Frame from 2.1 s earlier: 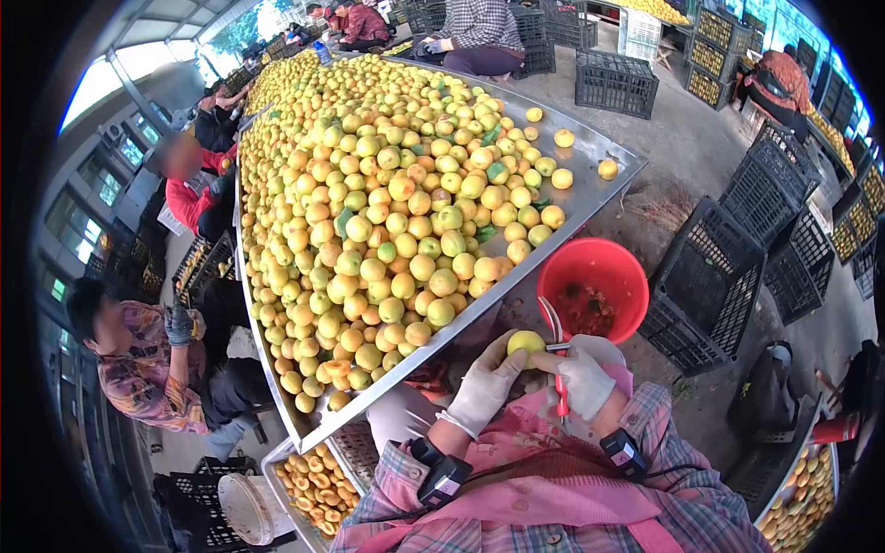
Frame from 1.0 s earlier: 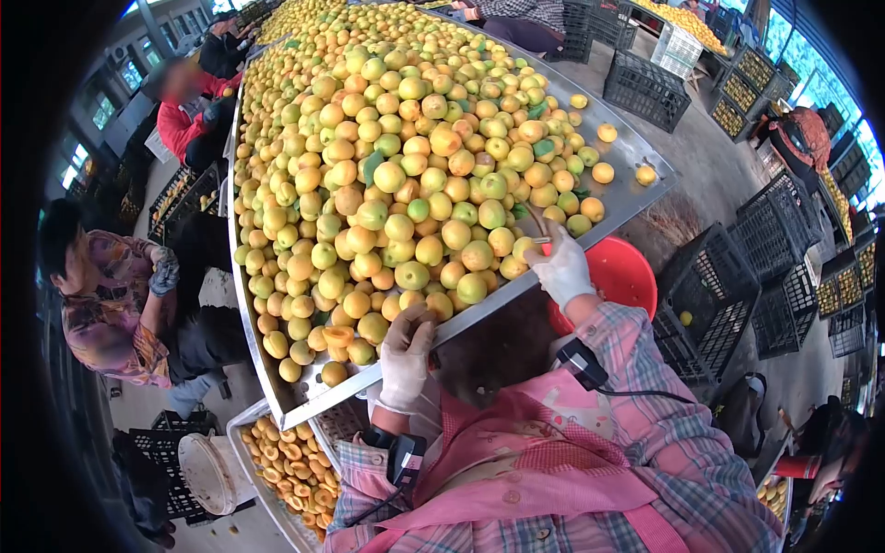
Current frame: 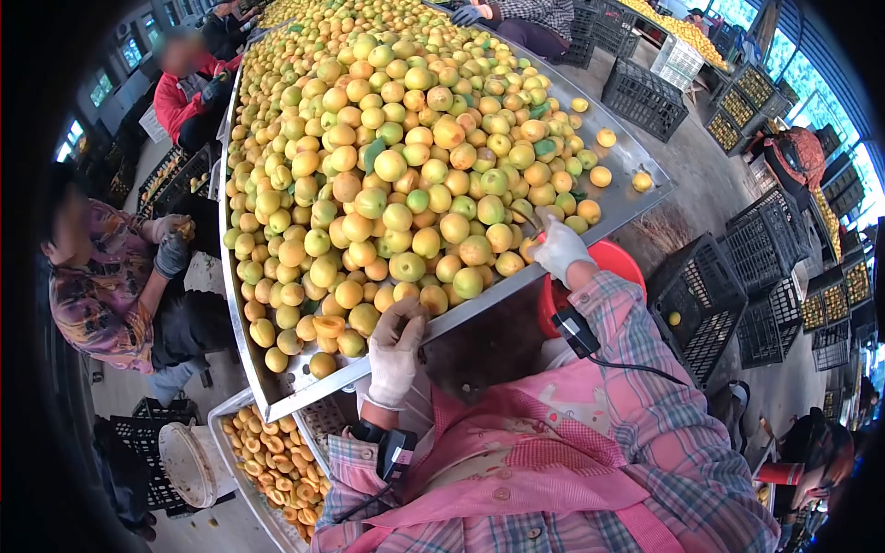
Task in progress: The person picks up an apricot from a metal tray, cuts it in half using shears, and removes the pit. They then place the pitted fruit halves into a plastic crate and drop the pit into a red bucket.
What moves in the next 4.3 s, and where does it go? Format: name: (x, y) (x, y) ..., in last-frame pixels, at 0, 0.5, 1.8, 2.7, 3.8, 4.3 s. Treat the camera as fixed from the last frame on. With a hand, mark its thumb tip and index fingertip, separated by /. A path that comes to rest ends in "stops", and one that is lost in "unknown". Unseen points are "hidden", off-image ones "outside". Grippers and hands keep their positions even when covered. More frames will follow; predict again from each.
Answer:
red-handled curved fruit knife: (539, 235) (536, 237) (533, 233) (540, 341) (547, 378) (545, 377)
yellow-orange apricot: (530, 249) (530, 249) (524, 250) (508, 358) (562, 384) (566, 391)
left hand: (418, 321)/(415, 302) (418, 321)/(415, 302) (420, 320)/(415, 301) (518, 371)/(489, 314) (525, 400)/(524, 345) (534, 402)/(529, 348)
right hand: (531, 247)/(538, 211) (532, 249)/(539, 202) (528, 255)/(531, 205) (512, 354)/(522, 295) (533, 394)/(550, 328) (537, 396)/(546, 330)

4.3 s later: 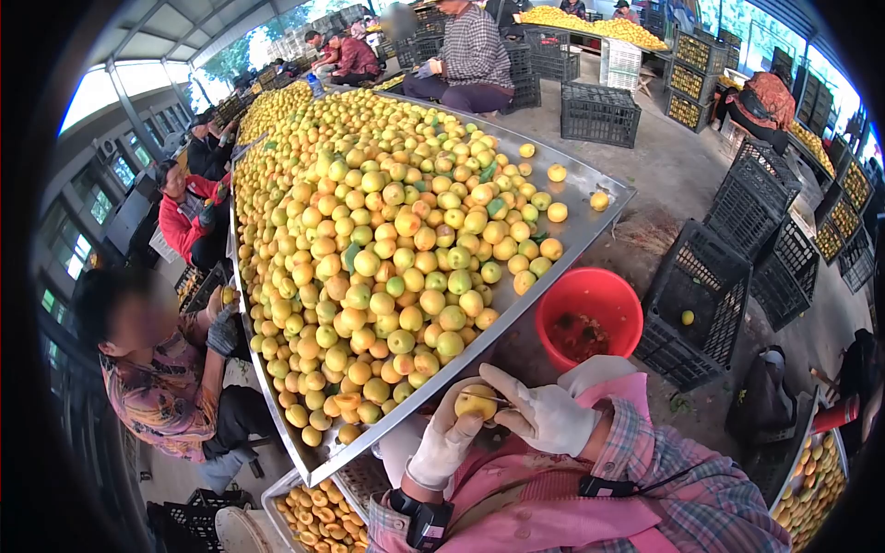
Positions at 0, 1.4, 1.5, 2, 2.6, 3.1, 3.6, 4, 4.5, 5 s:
red-handled curved fruit knife: (501, 402) (490, 386) (490, 386) (489, 388) (491, 399) stops
yellow-orange apricot: (476, 404) (472, 383) (472, 382) (466, 385) (468, 387) (460, 388) (457, 390) (453, 388) (452, 391) (460, 392)
left hand: (476, 421)/(484, 382) (466, 391)/(488, 373) (461, 386)/(483, 371) (486, 395)/(477, 376) (460, 388)/(489, 380) (470, 394)/(475, 376) (483, 400)/(459, 373) (468, 394)/(456, 374) (468, 398)/(453, 371) (479, 406)/(441, 372)
right hand: (500, 420)/(490, 364) (484, 405)/(485, 351) (486, 402)/(486, 350) (483, 403)/(478, 352) (490, 415)/(489, 363) (486, 417)/(484, 369) (481, 415)/(479, 371) (478, 413)/(476, 368) (480, 413)/(472, 370) (480, 417)/(469, 379)

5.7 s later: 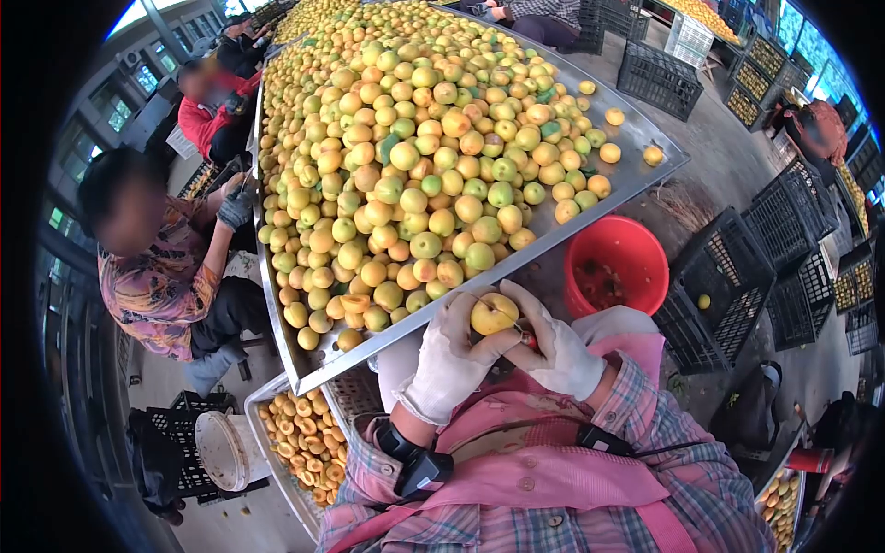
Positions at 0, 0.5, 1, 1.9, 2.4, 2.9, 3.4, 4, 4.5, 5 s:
red-handled curved fruit knife: (526, 333) (528, 348) (534, 373) (535, 360) (535, 360) (537, 363) (536, 371) (536, 364) (532, 362) (530, 370)
yellow-orange apricot: (494, 315) (501, 330) (504, 359) (509, 342) (514, 341) (511, 344) (507, 349) (508, 344) (503, 334) (488, 334)
left hand: (517, 339)/(490, 294) (529, 338)/(509, 314) (525, 368)/(509, 342) (521, 371)/(510, 336) (523, 364)/(518, 325) (524, 366)/(516, 325) (523, 382)/(512, 320) (527, 372)/(516, 318) (521, 358)/(497, 319) (512, 348)/(493, 319)
right hand: (503, 347)/(510, 284) (504, 360)/(493, 300) (508, 394)/(489, 337) (513, 374)/(513, 296) (510, 374)/(506, 302) (511, 383)/(508, 308) (510, 385)/(505, 310) (509, 374)/(507, 309) (505, 367)/(500, 304) (496, 371)/(488, 298)

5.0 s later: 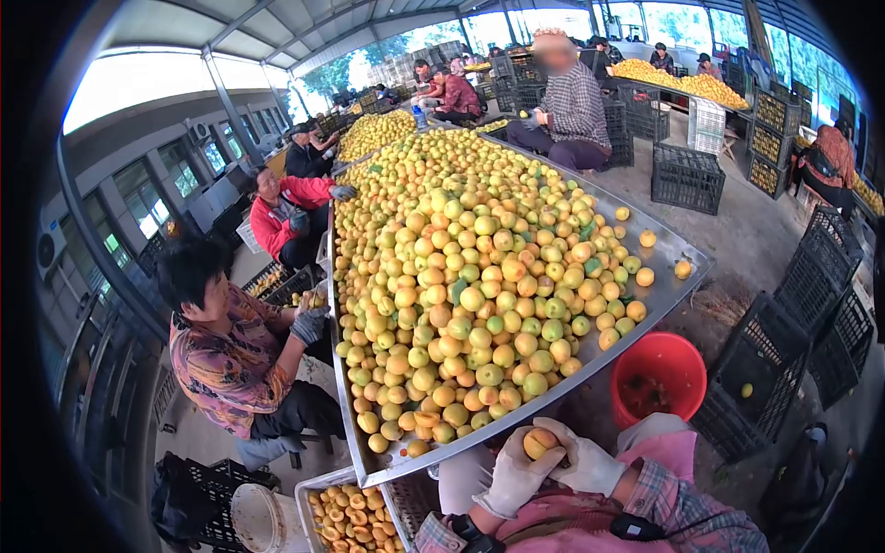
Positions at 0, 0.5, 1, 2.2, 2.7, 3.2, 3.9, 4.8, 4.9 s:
red-handled curved fruit knife: (572, 467) (570, 473) (571, 483) (557, 486) (592, 460) (571, 458) (567, 466) (552, 480) (559, 487)
yellow-orange apricot: (539, 442) (546, 459) (545, 472) (536, 477) (530, 452) (542, 460) (520, 425) (396, 521) (386, 545)
left hand: (558, 452)/(544, 431) (563, 467)/(546, 453) (566, 483)/(544, 463) (543, 487)/(541, 469) (546, 464)/(528, 440) (552, 478)/(546, 438) (510, 421)/(527, 410) (399, 522)/(392, 518) (387, 550)/(378, 549)
right hand: (544, 470)/(540, 415) (549, 483)/(537, 440) (559, 505)/(534, 456) (543, 501)/(529, 463) (574, 451)/(570, 422) (543, 451)/(543, 459) (555, 441)/(538, 448) (541, 456)/(523, 456) (554, 459)/(532, 461)

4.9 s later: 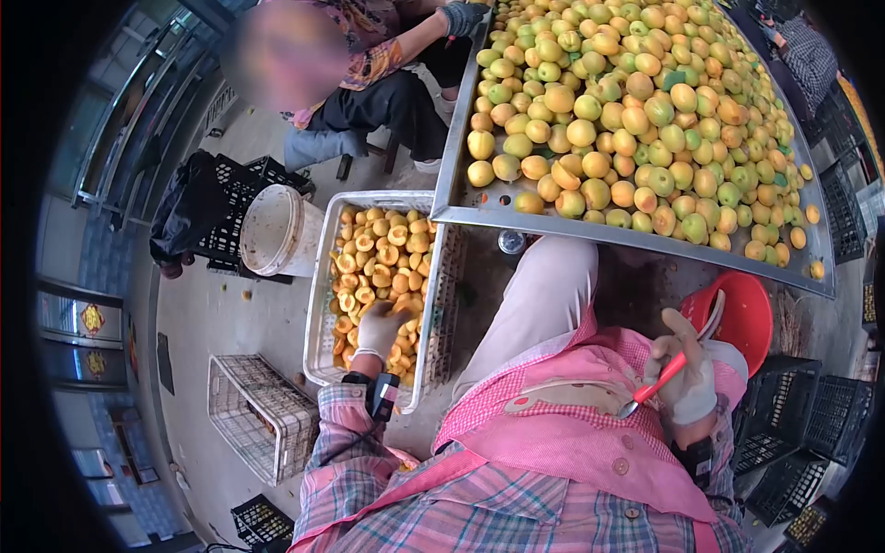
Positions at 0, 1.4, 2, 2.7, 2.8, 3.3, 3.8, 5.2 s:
red-handled curved fruit knife: (675, 365) (809, 386) (838, 347) (810, 393) (805, 389) (813, 364) (852, 395) (786, 343)
yellow-orange apricot: (407, 306) (728, 328) (729, 328) (727, 329) (725, 330) (725, 338) (704, 336) hidden
left hand: (405, 314)/(394, 306) (741, 361)/(741, 331) (737, 361)/(737, 331) (744, 360)/(739, 330) (741, 359)/(736, 329) (741, 365)/(742, 334) (708, 371)/(712, 342) (716, 364)/(715, 351)
right hand: (694, 330)/(669, 314) (784, 343)/(784, 338) (835, 318)/(820, 309) (782, 347)/(788, 344) (779, 349)/(783, 343) (799, 325)/(786, 322) (850, 355)/(838, 347) (770, 316)/(765, 323)

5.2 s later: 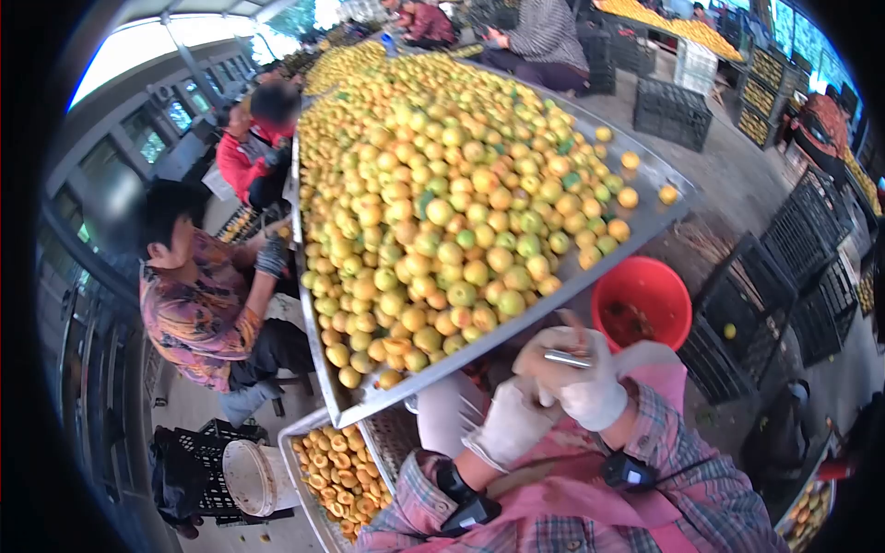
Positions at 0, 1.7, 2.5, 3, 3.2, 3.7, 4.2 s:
red-handled curved fruit knife: (568, 358) (614, 336) (536, 367) (580, 372) (648, 331) stops
yellow-orange apricot: hidden (553, 413) (520, 364) (452, 393) (380, 445) hidden hidden
left hand: (563, 399)/(555, 391) (560, 447)/(576, 415) (514, 360)/(525, 360) (433, 377)/(455, 388) (363, 432)/(376, 437) (369, 369)/(352, 356) (421, 320)/(400, 314)
right hand: (527, 360)/(528, 368) (596, 327)/(586, 352) (516, 375)/(508, 363) (574, 347)/(560, 339) (649, 301)/(638, 302) (658, 301)/(647, 294) (657, 305)/(642, 301)

